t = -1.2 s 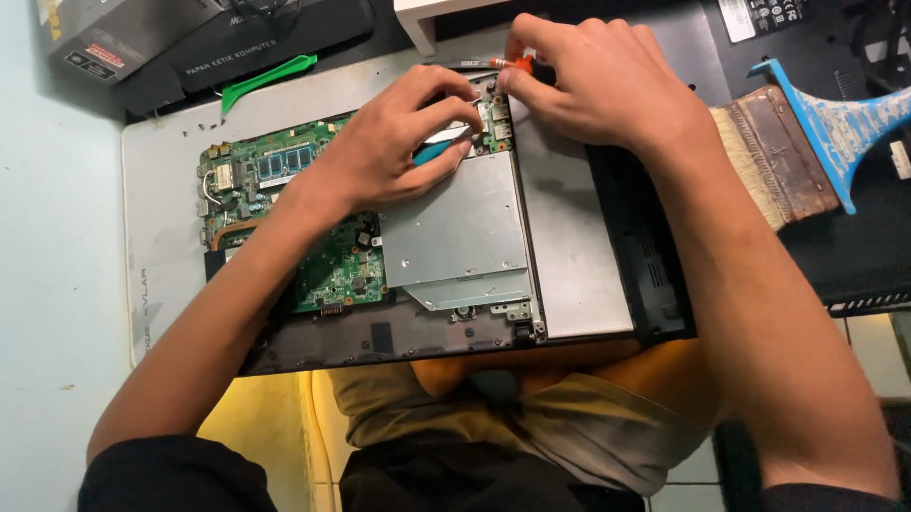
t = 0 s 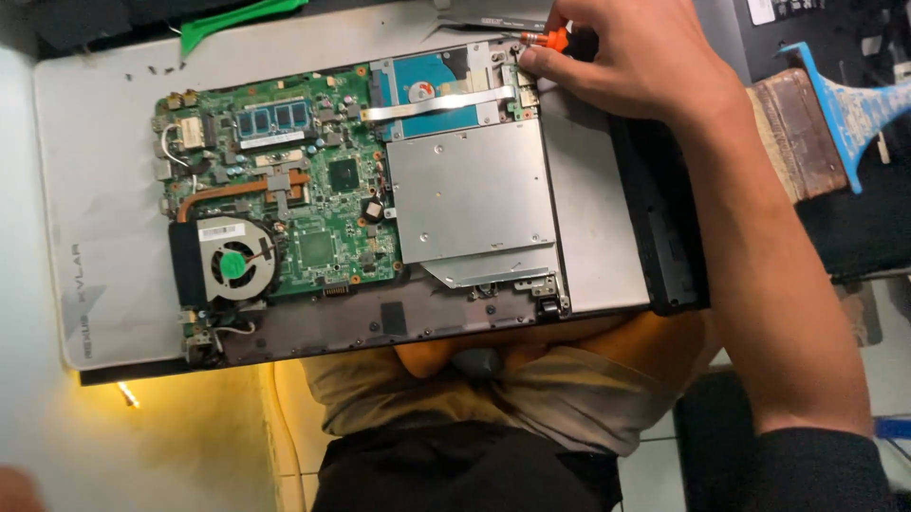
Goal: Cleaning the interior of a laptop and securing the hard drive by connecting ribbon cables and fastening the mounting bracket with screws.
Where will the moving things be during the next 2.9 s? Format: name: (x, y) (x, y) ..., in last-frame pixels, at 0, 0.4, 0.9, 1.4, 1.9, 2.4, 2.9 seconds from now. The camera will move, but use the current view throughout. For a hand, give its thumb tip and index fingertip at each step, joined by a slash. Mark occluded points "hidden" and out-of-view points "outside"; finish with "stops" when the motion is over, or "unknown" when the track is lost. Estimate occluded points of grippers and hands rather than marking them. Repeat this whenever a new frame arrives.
orange and black screwdriver: (557, 40) (557, 37) (556, 37) (555, 36) (573, 8) (600, 2) (611, 11)
right hand: (528, 59)/(565, 49) (527, 58)/(573, 47) (520, 53)/(565, 45) (524, 55)/(567, 47) (540, 29)/(568, 9) (585, 7)/outside (591, 22)/(596, 6)

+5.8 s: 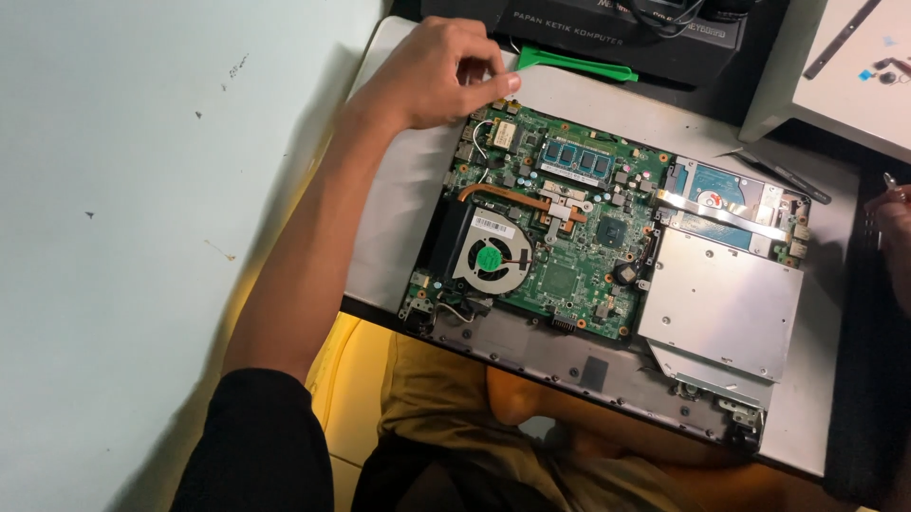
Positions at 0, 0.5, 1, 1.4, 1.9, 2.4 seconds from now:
orange and black screwdriver: hidden (873, 207) (813, 208) (814, 209) (826, 231) (757, 289)
left hand: (517, 83)/(490, 95) (534, 86)/(502, 85) (565, 117)/(546, 100) stops

